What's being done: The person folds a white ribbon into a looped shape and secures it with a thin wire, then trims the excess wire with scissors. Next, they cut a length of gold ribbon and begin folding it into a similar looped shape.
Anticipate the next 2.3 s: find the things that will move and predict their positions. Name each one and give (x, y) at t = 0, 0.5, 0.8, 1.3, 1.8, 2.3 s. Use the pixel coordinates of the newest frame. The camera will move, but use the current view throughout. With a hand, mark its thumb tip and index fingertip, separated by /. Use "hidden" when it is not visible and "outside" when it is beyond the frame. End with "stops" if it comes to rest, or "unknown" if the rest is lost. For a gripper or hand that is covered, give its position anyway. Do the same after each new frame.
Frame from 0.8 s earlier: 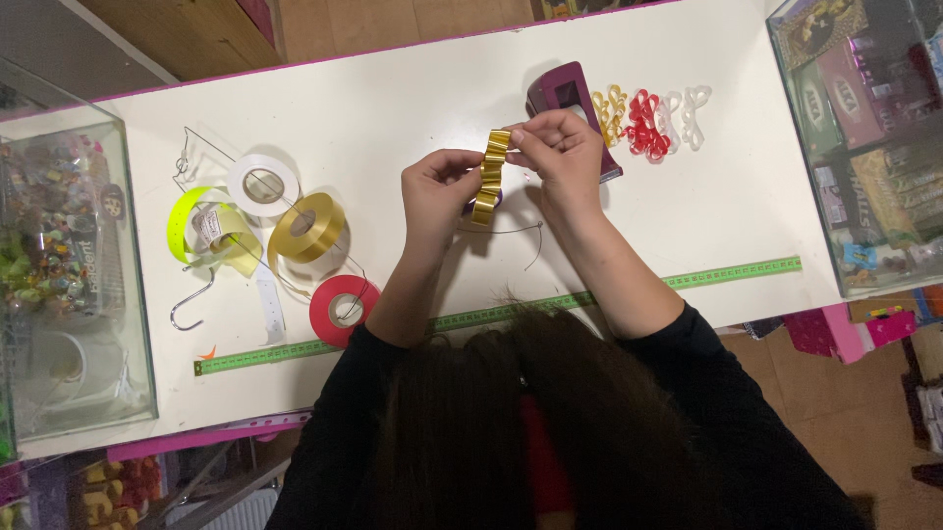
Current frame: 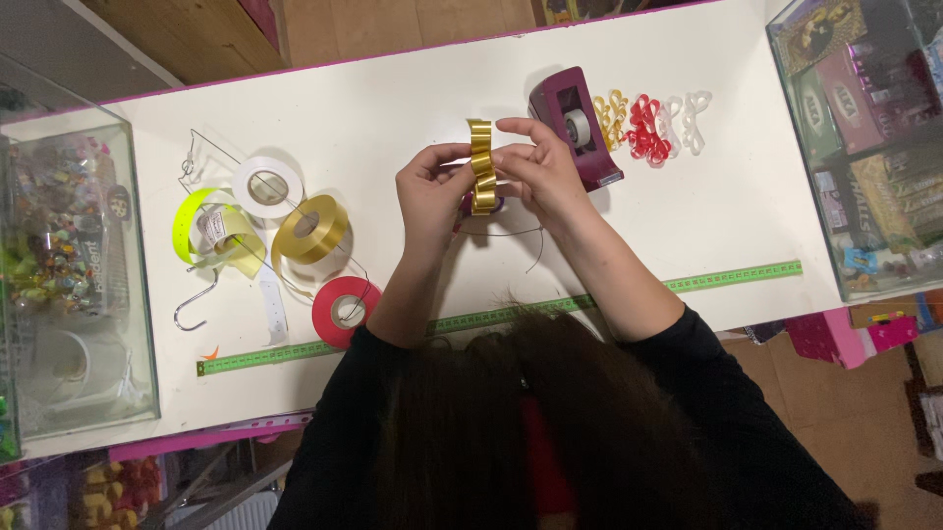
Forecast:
strip of shiny gold ribbon: (482, 166) (483, 184) (486, 199) (489, 243) (494, 230) (486, 246)
right hand: (491, 157)/(499, 126) (488, 166)/(495, 154) (490, 165)/(486, 175) (496, 165)/(498, 174) (505, 148)/(511, 144) (497, 161)/(501, 154)

